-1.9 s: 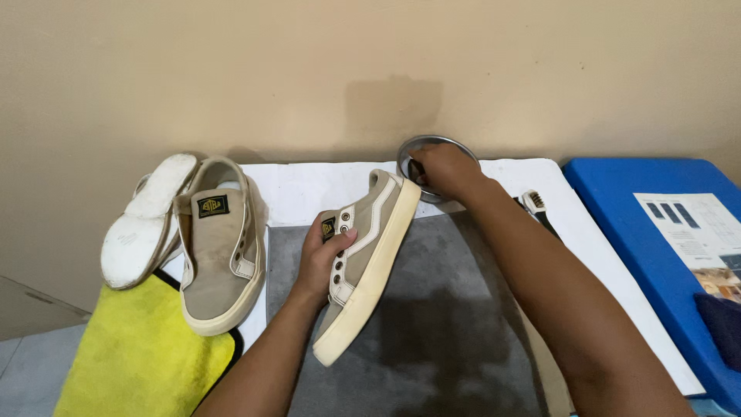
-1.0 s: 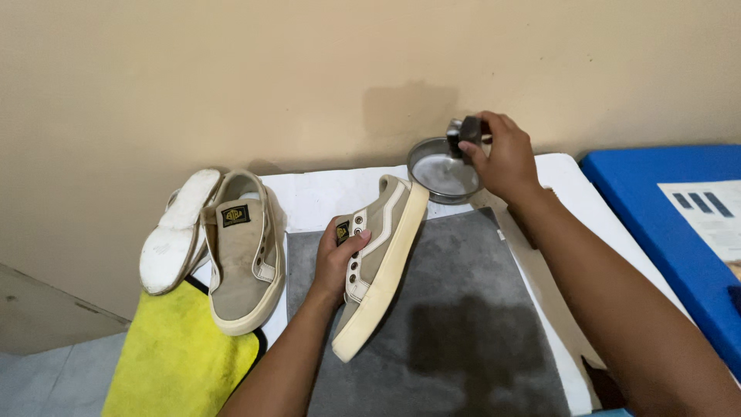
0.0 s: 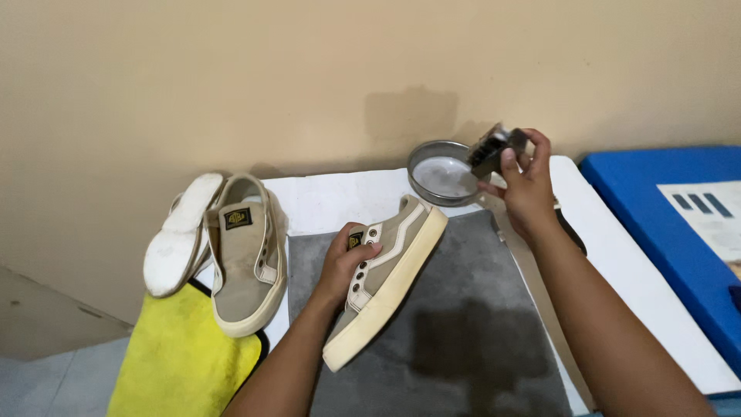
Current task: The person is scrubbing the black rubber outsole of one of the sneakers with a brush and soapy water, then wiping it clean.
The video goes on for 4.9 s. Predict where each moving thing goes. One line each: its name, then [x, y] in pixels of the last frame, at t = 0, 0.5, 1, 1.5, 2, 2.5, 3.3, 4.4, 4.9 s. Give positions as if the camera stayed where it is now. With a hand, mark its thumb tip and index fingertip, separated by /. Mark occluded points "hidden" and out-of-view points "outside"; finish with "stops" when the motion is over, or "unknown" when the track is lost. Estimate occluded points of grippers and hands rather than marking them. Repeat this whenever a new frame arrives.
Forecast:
wooden scrub brush with soapy bristles: [496, 152] [505, 207] [427, 264] [424, 295] [434, 285] [449, 242] [451, 234] [436, 271] [438, 268]
left hand: [378, 247]/[374, 236] [382, 247]/[376, 237] [382, 249]/[375, 240] [381, 248]/[374, 239] [383, 250]/[374, 244] [389, 255]/[383, 244] stops
right hand: [510, 151]/[524, 132] [547, 208]/[533, 183] [414, 283]/[430, 247] [415, 320]/[411, 271] [427, 298]/[418, 278] [439, 254]/[438, 222] [447, 241]/[447, 224] [431, 255]/[428, 243] [436, 277]/[426, 263]

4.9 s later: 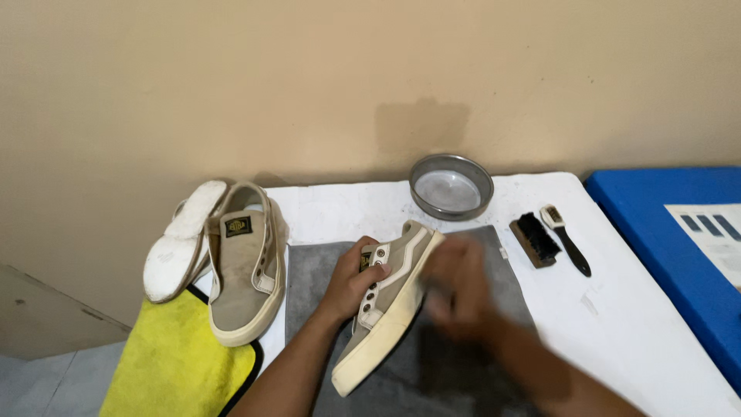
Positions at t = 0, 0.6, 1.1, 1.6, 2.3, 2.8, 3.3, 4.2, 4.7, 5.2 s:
wooden scrub brush with soapy bristles: [435, 285] [438, 285] [428, 309] [424, 318] [455, 254] [450, 257] [446, 266] [455, 256] [454, 247] [451, 258]
right hand: [433, 294]/[424, 278] [434, 290]/[429, 270] [423, 327]/[417, 311] [413, 335]/[411, 303] [449, 255]/[452, 241] [446, 262]/[444, 244] [439, 274]/[439, 263] [449, 262]/[446, 251] [445, 246]/[450, 235] [444, 261]/[442, 253]

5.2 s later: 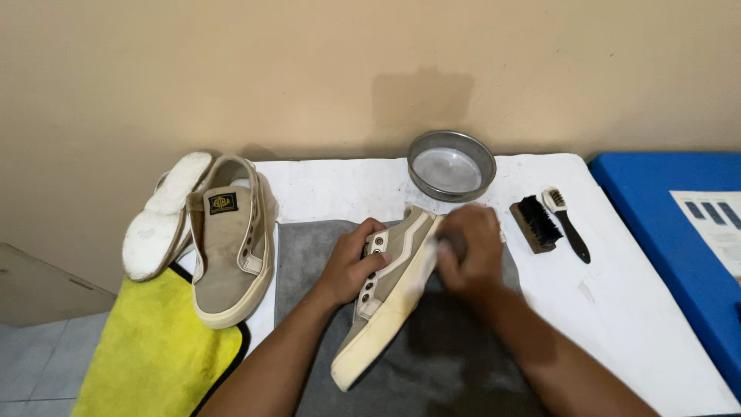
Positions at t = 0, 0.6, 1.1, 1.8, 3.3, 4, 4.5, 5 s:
beige sneaker with white side stripe: [389, 292] [389, 295] [391, 296] [381, 280] [362, 286] stops
wooden scrub brush with soapy bristles: [449, 242] [435, 263] [430, 282] [417, 296] [484, 220] [438, 318] [397, 354] [397, 344]
left hand: [389, 257]/[388, 240] [390, 260]/[386, 249] [389, 262]/[384, 246] [381, 243]/[373, 236] [384, 261]/[367, 254] [361, 243]/[334, 252] stops
right hand: [441, 246]/[439, 236] [431, 259]/[431, 252] [420, 284]/[420, 257] [404, 303]/[410, 282] [535, 208]/[475, 202] [466, 372]/[436, 303] [404, 406]/[388, 344] [396, 393]/[389, 339]

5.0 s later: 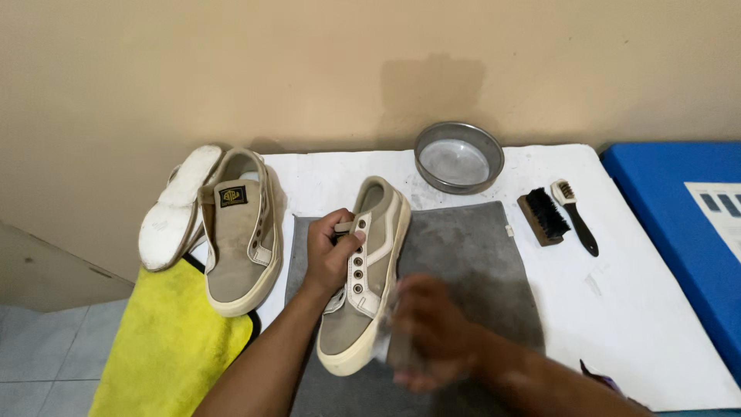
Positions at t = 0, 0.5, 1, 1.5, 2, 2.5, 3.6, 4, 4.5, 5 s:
beige sneaker with white side stripe: [365, 276] [365, 276] [387, 294] [385, 289] [385, 289] [388, 274] stops
wooden scrub brush with soapy bristles: [399, 334] [398, 325] [465, 228] [467, 221] [466, 226] [474, 220] [508, 202] [512, 263] [462, 335] [460, 339]
left hand: [362, 235]/[344, 244] [365, 232]/[348, 243] [415, 266]/[405, 256] [366, 224]/[365, 194] [419, 263]/[397, 254] [372, 208]/[365, 228] [394, 224]/[376, 231] [394, 226]/[377, 233] [397, 225]/[380, 235] [399, 228]/[378, 242]
right hand: [397, 380]/[392, 328] [413, 383]/[398, 335] [500, 217]/[468, 213] [499, 203]/[470, 208] [494, 209]/[460, 214] [497, 221]/[470, 204] [553, 184]/[501, 189] [518, 275]/[519, 237] [447, 356]/[485, 300] [442, 367]/[484, 303]

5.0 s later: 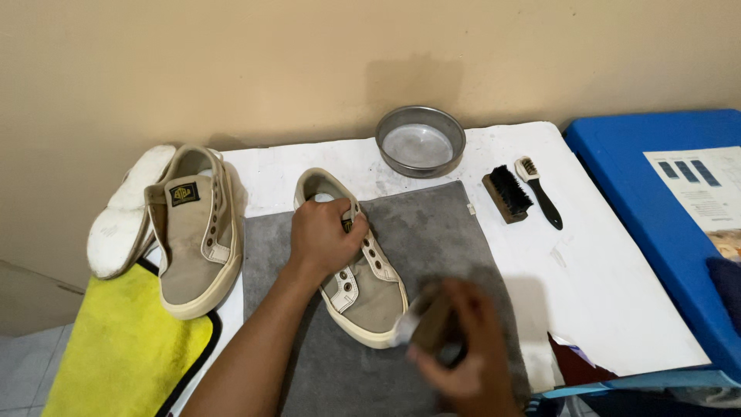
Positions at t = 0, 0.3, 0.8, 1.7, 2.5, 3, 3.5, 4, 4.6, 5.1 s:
wooden scrub brush with soapy bristles: [428, 322] [429, 316] [431, 307] [419, 337] [418, 351] [416, 330] [419, 304] [415, 312] [418, 306] [415, 301]
left hand: [360, 215]/[341, 232] [360, 217]/[343, 234] [362, 220]/[342, 238] [365, 225]/[343, 238] stops
right hand: [413, 352]/[448, 283] [409, 339]/[449, 274] [414, 337]/[451, 262] [422, 394]/[412, 293] [431, 410]/[406, 305] [424, 391]/[413, 272] [407, 349]/[433, 246] [402, 353]/[426, 253] [404, 353]/[420, 257] [400, 342]/[422, 261]

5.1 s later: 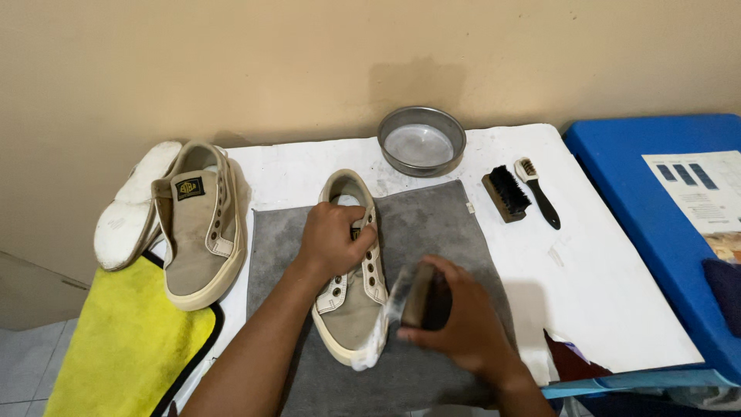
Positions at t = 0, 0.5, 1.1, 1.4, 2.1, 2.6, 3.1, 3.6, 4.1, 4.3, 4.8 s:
beige sneaker with white side stripe: [348, 269] [357, 278] [351, 287] [352, 287] [354, 257] [360, 249] [360, 248] [359, 248] [361, 234] [360, 238] [362, 249]
wooden scrub brush with soapy bristles: [416, 298] [427, 285] [415, 307] [412, 322] [486, 262] [499, 253] [449, 315] [448, 311] [501, 264] [501, 262] [488, 257]
left hand: [367, 228]/[346, 237] [370, 230]/[346, 249] [376, 240]/[352, 253] [376, 240]/[347, 252] [356, 210]/[335, 235] [354, 200]/[340, 224] [369, 229]/[342, 222] [362, 216]/[335, 227] [365, 203]/[339, 226] [381, 212]/[345, 231] [376, 268]/[335, 263]
right hand: [400, 337]/[423, 259] [419, 324]/[460, 228] [398, 346]/[418, 248] [401, 376]/[406, 275] [477, 284]/[508, 233] [490, 267]/[519, 234] [434, 358]/[442, 268] [431, 348]/[451, 266] [474, 277]/[532, 233] [474, 273]/[530, 232] [465, 281]/[523, 224]

